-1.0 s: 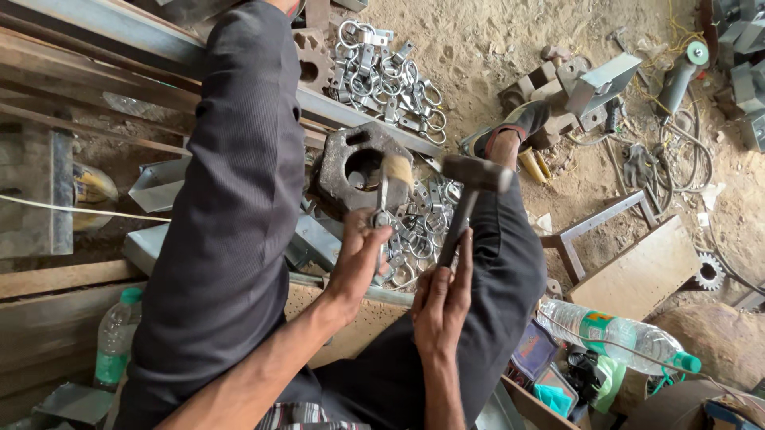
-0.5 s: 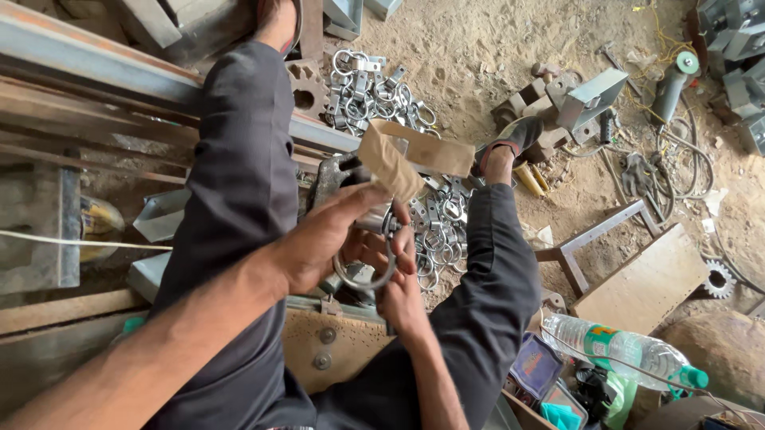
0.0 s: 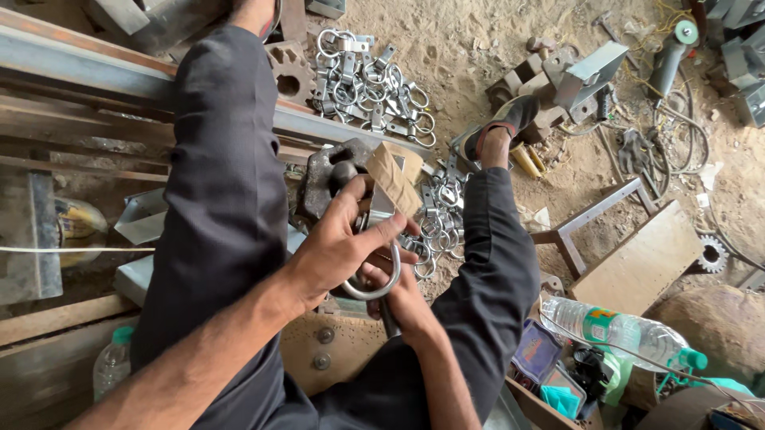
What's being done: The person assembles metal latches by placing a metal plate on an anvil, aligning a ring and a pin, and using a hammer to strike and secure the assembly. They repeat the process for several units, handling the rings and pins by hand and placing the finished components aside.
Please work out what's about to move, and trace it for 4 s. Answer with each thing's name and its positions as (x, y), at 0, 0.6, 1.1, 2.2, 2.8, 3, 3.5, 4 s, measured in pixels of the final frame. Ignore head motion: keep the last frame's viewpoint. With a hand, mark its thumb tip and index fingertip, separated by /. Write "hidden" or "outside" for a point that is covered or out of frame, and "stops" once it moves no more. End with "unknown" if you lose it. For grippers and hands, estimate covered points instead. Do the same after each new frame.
metal hammer: (367, 253) (375, 250) (380, 248) (372, 234) stops
steel latch with ring: (375, 245) (368, 243) (370, 251) (384, 276) (373, 278) (376, 257) (380, 235) (384, 233)
strip of brown tape: (396, 176) (378, 185) (386, 194) (398, 229) (493, 227) (421, 194) stops
left hand: (395, 214)/(404, 193) (362, 190)/(391, 219) (375, 201)/(390, 238) (407, 249)/(407, 260) (397, 247)/(397, 265) (398, 239)/(399, 237) (392, 230)/(378, 200) (401, 226)/(377, 189)
right hand: (364, 265)/(364, 264) (405, 251)/(385, 222) (395, 260)/(391, 225) (442, 236)/(428, 244) (494, 236)/(488, 220) (484, 240)/(476, 217) (474, 238)/(443, 228) (469, 237)/(434, 231)

